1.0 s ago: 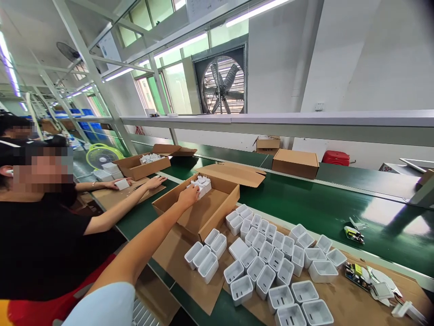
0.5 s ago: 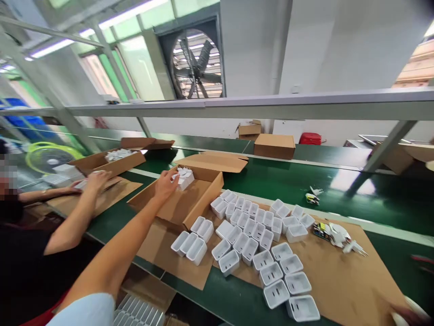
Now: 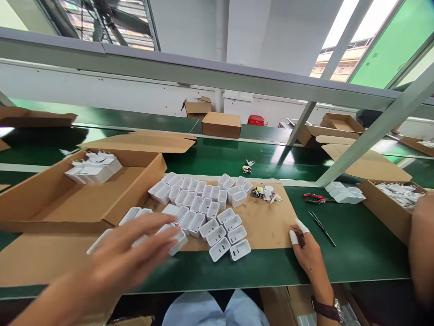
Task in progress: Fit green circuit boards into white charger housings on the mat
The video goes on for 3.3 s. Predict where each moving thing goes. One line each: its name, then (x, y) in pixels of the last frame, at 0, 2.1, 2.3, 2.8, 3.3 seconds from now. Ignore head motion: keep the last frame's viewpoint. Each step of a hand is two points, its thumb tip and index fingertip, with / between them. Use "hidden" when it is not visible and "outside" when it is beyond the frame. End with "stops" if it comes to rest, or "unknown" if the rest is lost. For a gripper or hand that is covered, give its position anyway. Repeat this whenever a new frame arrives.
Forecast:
white charger housing: (240, 250) (233, 269) (233, 271) (231, 271) (231, 267)
green circuit board with white plug cap: (268, 193) (273, 194) (271, 203) (274, 200) (285, 199)
left hand: (167, 245)/(179, 230) (224, 282)/(231, 276) (223, 282)/(231, 278) (223, 281)/(232, 280) (224, 281)/(231, 276)
right hand: (293, 233)/(293, 222) (273, 189)/(271, 181) (268, 207)/(266, 194) (277, 197)/(274, 193) (286, 196)/(284, 196)

